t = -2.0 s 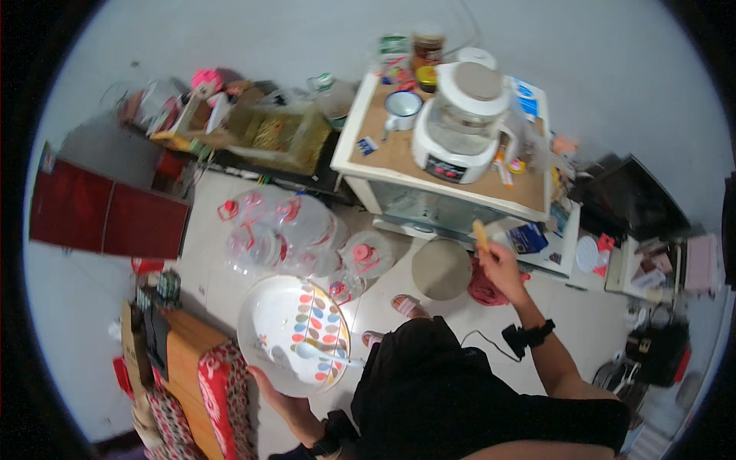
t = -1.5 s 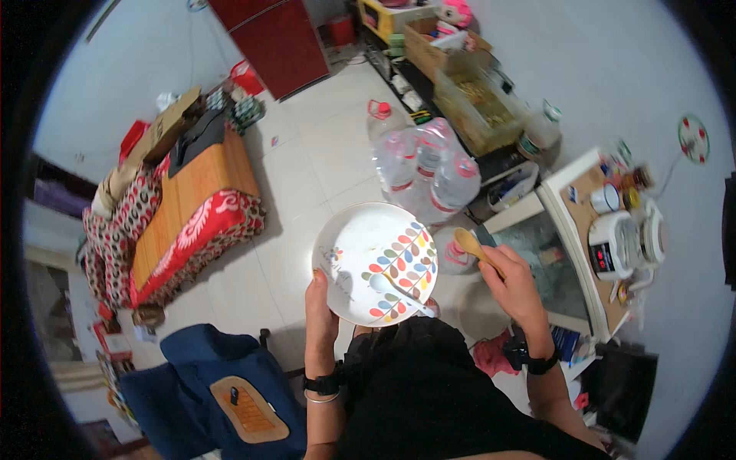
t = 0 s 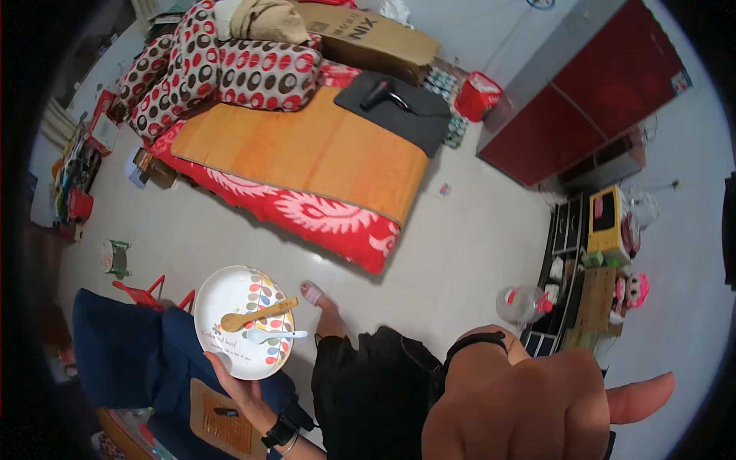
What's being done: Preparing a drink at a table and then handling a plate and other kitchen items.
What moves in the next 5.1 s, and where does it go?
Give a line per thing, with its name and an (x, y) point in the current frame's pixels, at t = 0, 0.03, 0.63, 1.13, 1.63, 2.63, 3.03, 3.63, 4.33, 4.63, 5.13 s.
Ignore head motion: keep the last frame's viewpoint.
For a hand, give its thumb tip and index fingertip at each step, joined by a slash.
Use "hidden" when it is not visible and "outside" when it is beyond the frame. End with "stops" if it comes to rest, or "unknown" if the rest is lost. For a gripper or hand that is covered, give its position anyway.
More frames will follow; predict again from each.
white plate with colorful leaf pattern: (244, 322) (238, 315) (148, 250) (122, 249) (90, 234) (59, 236) (54, 240) (53, 275) (43, 286) hidden (39, 257)
wooden spoon: (258, 315) (252, 308) (156, 239) (126, 239) (92, 225) (60, 230) (55, 235) (53, 273) (44, 284) hidden (40, 254)
small white spoon: (275, 336) (269, 328) (169, 248) (135, 242) (98, 221) (62, 225) (57, 231) (54, 269) (44, 282) hidden (40, 256)
left hand: (204, 352)/(217, 329) (197, 344)/(211, 323) (121, 282)/(134, 270) (103, 276)/(113, 268) (82, 262)/(88, 254) (57, 251)/(60, 247) (51, 253)/(55, 251) (49, 281)/(55, 283) unknown
right hand: (673, 376)/(557, 450) (677, 371)/(538, 453) (132, 9)/(95, 84) (85, 66)/(76, 104) (116, 87)/(116, 103) (80, 137)/(78, 142) (73, 142)/(72, 148) (45, 212)/(46, 212) (44, 227)/(45, 228) (42, 236)/(43, 237) (47, 222)/(48, 225)

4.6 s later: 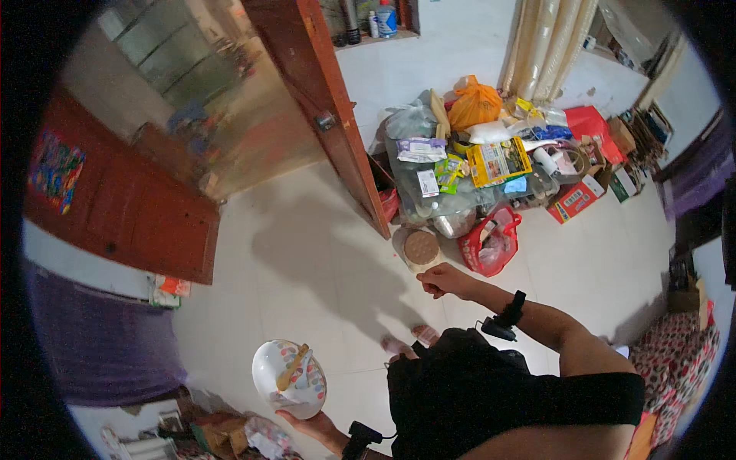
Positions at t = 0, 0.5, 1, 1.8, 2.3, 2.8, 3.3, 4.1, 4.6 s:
white plate with colorful leaf pattern: (290, 379) (316, 262) (387, 224) (388, 204) (391, 202) (389, 204) (389, 211) (390, 232) (383, 230)
wooden spoon: (293, 367) (328, 262) (398, 232) (400, 211) (404, 211) (401, 212) (402, 218) (404, 239) (397, 237)
small white spoon: (305, 371) (330, 274) (398, 240) hidden hidden hidden hidden hidden hidden
silver blister pack: hidden hidden hidden (474, 199) (495, 188) (462, 156) (454, 147) (437, 184) (436, 182)
left hand: (276, 411)/(278, 391) (272, 272)/(289, 261) (347, 201)/(358, 212) (353, 178)/(358, 192) (353, 177)/(365, 190) (351, 180)/(361, 193) (350, 187)/(358, 200) (348, 210)/(355, 223) (338, 209)/(350, 218)
right hand: (420, 272)/(429, 287) (459, 247)/(460, 262) (459, 204)/(456, 210) (460, 196)/(457, 196) (485, 192)/(488, 191) (473, 160)/(470, 162) (467, 150)/(463, 151) (437, 194)/(434, 198) (450, 246)/(448, 250)

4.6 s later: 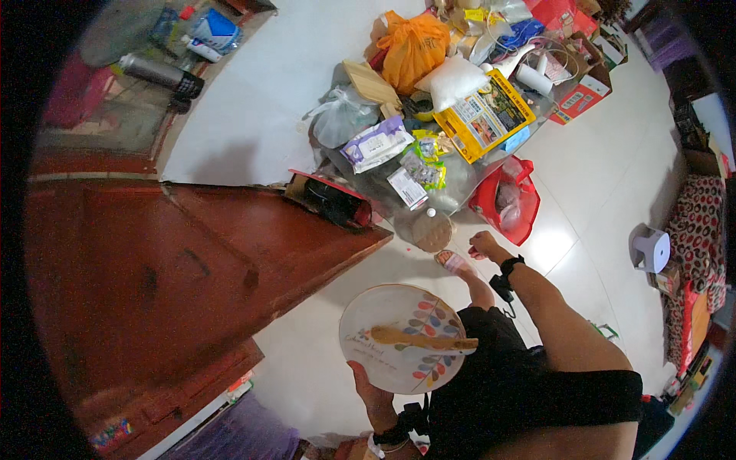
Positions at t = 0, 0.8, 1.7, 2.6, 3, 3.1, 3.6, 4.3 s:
white plate with colorful leaf pattern: (403, 339) (330, 396) (253, 336) (179, 273) (169, 297) (164, 298) (158, 263) (158, 188)
wooden spoon: (422, 340) (338, 391) (255, 330) (180, 269) (168, 292) (162, 295) (157, 260) (158, 185)
small white spoon: hidden (345, 396) (262, 333) (184, 268) (171, 289) (165, 292) (160, 238) (162, 182)
clear plastic door curtain panel: hidden (149, 252) (149, 252) (137, 301) (149, 301) (146, 296) (131, 274) hidden
clear plastic door curtain panel: hidden (152, 250) (152, 250) (170, 131) (238, 103) (247, 87) hidden hidden
left hand: (345, 361)/(359, 338) (309, 420)/(315, 399) (242, 363)/(246, 344) (174, 292)/(178, 284) (166, 309)/(172, 311) (163, 307)/(170, 310) (155, 271)/(160, 275) (155, 200)/(159, 198)
right hand: (469, 240)/(469, 244) (437, 286)/(447, 288) (271, 266)/(266, 259) (205, 155)/(205, 147) (226, 130)/(222, 121) (235, 122)/(231, 113) (275, 103)/(281, 97) (247, 107)/(249, 106)

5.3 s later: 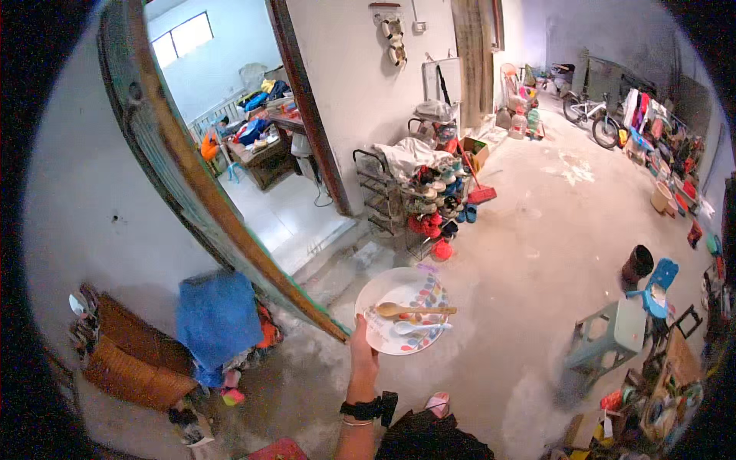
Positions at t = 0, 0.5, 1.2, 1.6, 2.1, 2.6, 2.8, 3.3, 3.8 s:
white plate with colorful leaf pattern: (401, 310) (440, 259) (461, 220) (488, 182) (487, 169) (513, 156) (512, 153) (529, 135) (517, 111)
wooden spoon: (414, 310) (451, 258) (469, 218) (495, 182) (492, 168) (518, 156) (518, 154) (533, 136) (520, 111)
small white spoon: (420, 328) (459, 274) (477, 229) (502, 191) (500, 176) (523, 164) (522, 161) (537, 140) (524, 116)
left hand: (357, 318)/(369, 311) (405, 264)/(412, 260) (435, 222)/(439, 223) (462, 181)/(467, 186) (467, 169)/(469, 174) (496, 148)/(497, 155) (499, 145)/(500, 152) (514, 129)/(515, 135) (511, 105)/(510, 111)
right hand: (552, 432)/(550, 439) (575, 383)/(574, 389) (577, 333)/(577, 339) (579, 306)/(579, 312) (585, 287)/(586, 292) (601, 290)/(600, 294) (602, 297)/(601, 301) (607, 266)/(606, 272) (602, 208)/(603, 211)

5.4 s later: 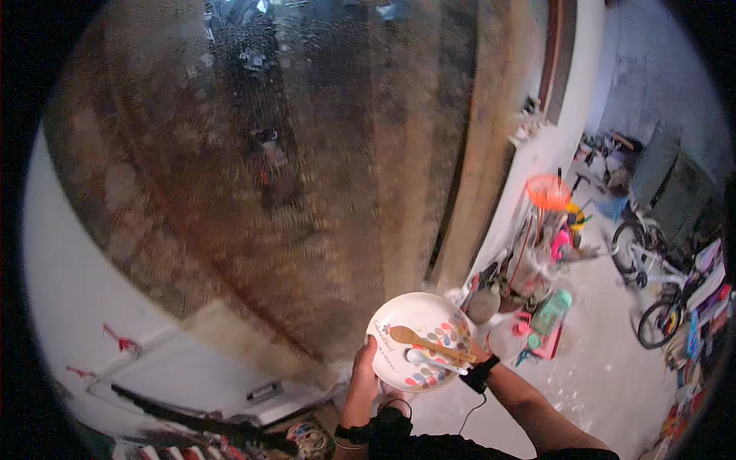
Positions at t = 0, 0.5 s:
white plate with colorful leaf pattern: (419, 342) (342, 230)
wooden spoon: (430, 345) (354, 229)
small white spoon: (435, 363) (362, 242)
brownish plastic door curtain panel: (253, 172) (220, 135)
brownish plastic door curtain panel: (460, 149) (461, 118)
left hand: (378, 333)/(394, 329) (298, 232)/(310, 233)
right hand: (440, 332)/(436, 318) (403, 230)/(402, 225)

